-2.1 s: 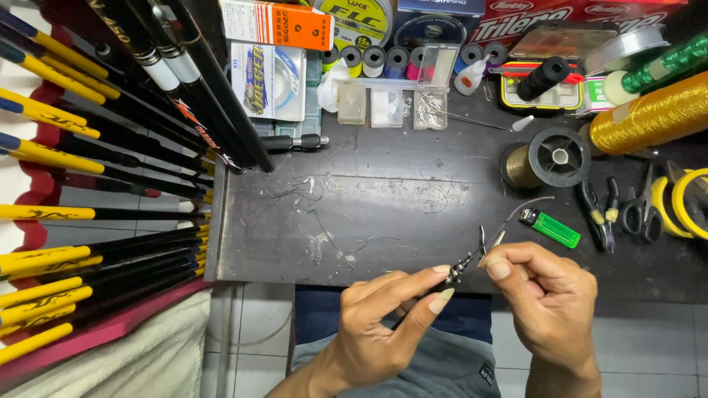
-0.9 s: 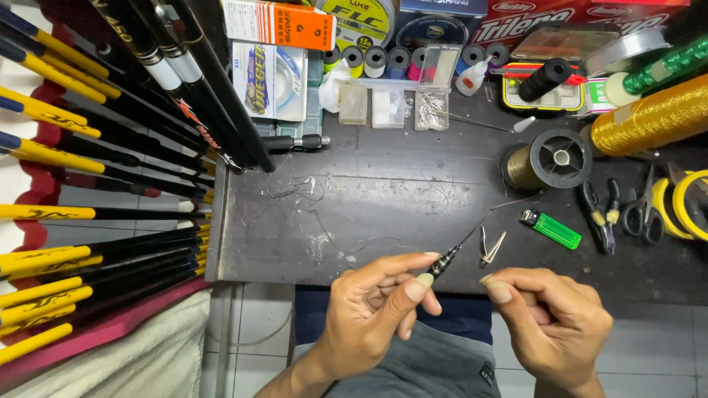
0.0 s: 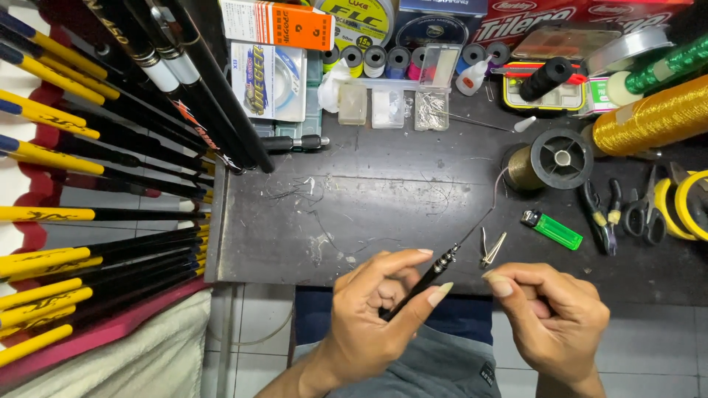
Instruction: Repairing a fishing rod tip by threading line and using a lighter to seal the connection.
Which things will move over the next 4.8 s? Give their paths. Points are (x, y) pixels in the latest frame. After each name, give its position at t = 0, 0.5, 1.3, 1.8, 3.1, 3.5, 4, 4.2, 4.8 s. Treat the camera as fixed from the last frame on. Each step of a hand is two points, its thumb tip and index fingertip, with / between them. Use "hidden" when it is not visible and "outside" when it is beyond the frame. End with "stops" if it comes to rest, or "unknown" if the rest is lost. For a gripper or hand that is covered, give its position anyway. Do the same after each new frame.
left hand: (439, 294)/(430, 257) (434, 284)/(440, 267) (431, 278)/(432, 262) (425, 291)/(430, 263) (432, 292)/(432, 266) (429, 296)/(438, 263) (440, 296)/(431, 261) (438, 289)/(439, 272) (424, 278)/(434, 265)
right hand: (496, 276)/(492, 280) (493, 278)/(489, 282) (483, 294)/(480, 299) (492, 288)/(488, 288) (487, 289)/(488, 280) (487, 287)/(488, 280) (485, 287)/(485, 279) (485, 288)/(484, 279) (480, 302)/(478, 294)

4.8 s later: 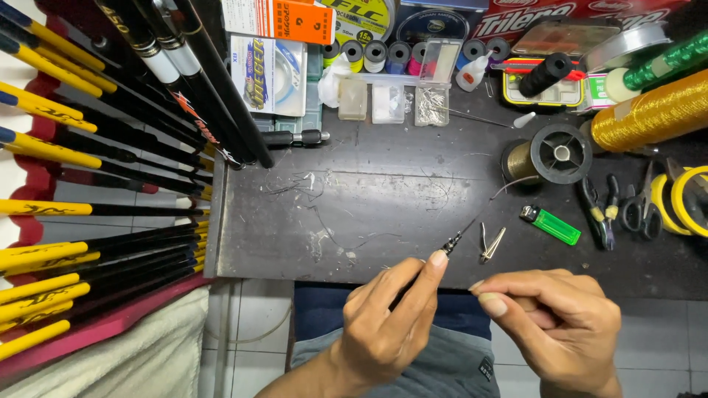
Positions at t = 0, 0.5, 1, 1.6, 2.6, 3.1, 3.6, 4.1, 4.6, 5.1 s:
black telescopic fishing rod tip: (447, 248) (442, 251) (439, 256) (439, 258) (435, 261) (437, 260) (437, 261) (435, 262) stops
left hand: (426, 271)/(437, 257) (425, 271)/(431, 257) (426, 281)/(432, 255) (423, 281)/(433, 253) (437, 291)/(425, 276) (431, 287)/(435, 277) (431, 286)/(429, 284) (431, 288)/(426, 286) (434, 289)/(416, 271) (428, 292)/(424, 274)
right hand: (481, 295)/(479, 288) (478, 284)/(473, 279) (481, 285)/(477, 278) (484, 284)/(484, 276) (494, 280)/(496, 271) (499, 281)/(500, 272) (501, 280)/(505, 272) (503, 280)/(506, 271) (507, 286)/(511, 279) (508, 279)/(512, 272)

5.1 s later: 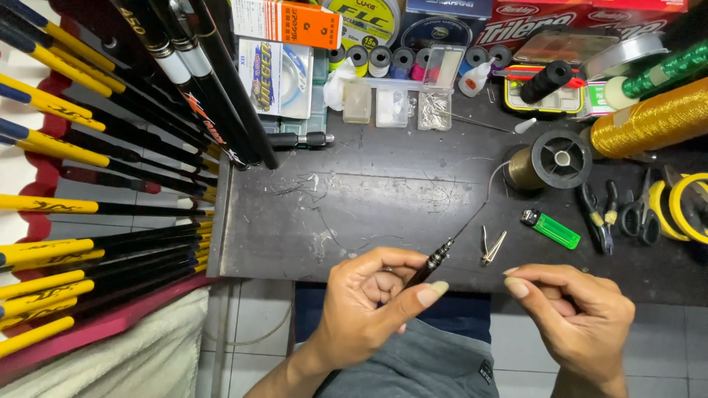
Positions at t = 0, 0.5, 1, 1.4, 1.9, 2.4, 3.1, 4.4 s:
left hand: (433, 292)/(428, 274) (433, 287)/(421, 273) (439, 294)/(433, 275) (431, 289)/(438, 275) (425, 283)/(428, 268) (439, 292)/(424, 274) (425, 279)/(420, 266) (435, 294)/(428, 285)
right hand: (510, 281)/(514, 274) (512, 289)/(519, 278) (506, 287)/(513, 274) (503, 289)/(510, 275) (515, 294)/(522, 283) (506, 288)/(511, 275) (521, 301)/(535, 291) (505, 291)/(513, 280)

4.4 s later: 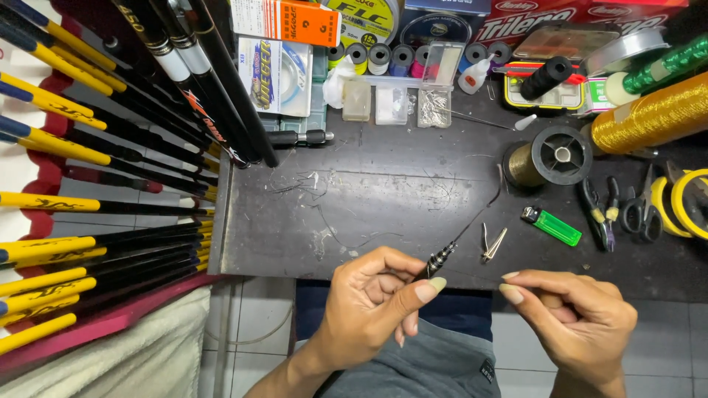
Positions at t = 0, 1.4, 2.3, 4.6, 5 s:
black telescopic fishing rod tip: (436, 261) (447, 269) (442, 265) (382, 223) (378, 216)
left hand: (433, 289)/(427, 279) (438, 292)/(441, 285) (457, 293)/(457, 269) (404, 228)/(403, 237) (400, 221)/(398, 230)
right hand: (504, 286)/(512, 275) (499, 287)/(508, 277) (488, 284)/(493, 275) (582, 345)/(483, 362) (439, 142)/(438, 135)

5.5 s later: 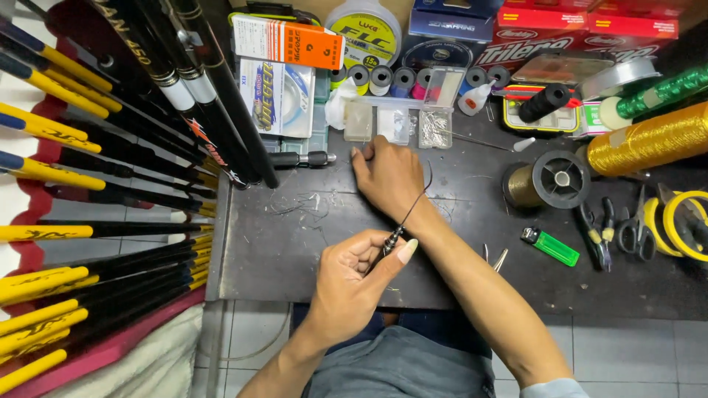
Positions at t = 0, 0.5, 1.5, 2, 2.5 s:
black telescopic fishing rod tip: (389, 244) (397, 244) (380, 236) (400, 247) (403, 251)
small thin translucent stick: (387, 148) (404, 131) (424, 203) (438, 257) hidden
left hand: (408, 250)/(406, 259) (416, 248)/(412, 261) (399, 240)/(396, 254) (419, 248)/(421, 260) (422, 254)/(420, 263)
right hand: (355, 152)/(369, 160) (410, 149)/(411, 152) (406, 150)/(409, 156) (459, 271)/(460, 270) (438, 278)/(441, 273)

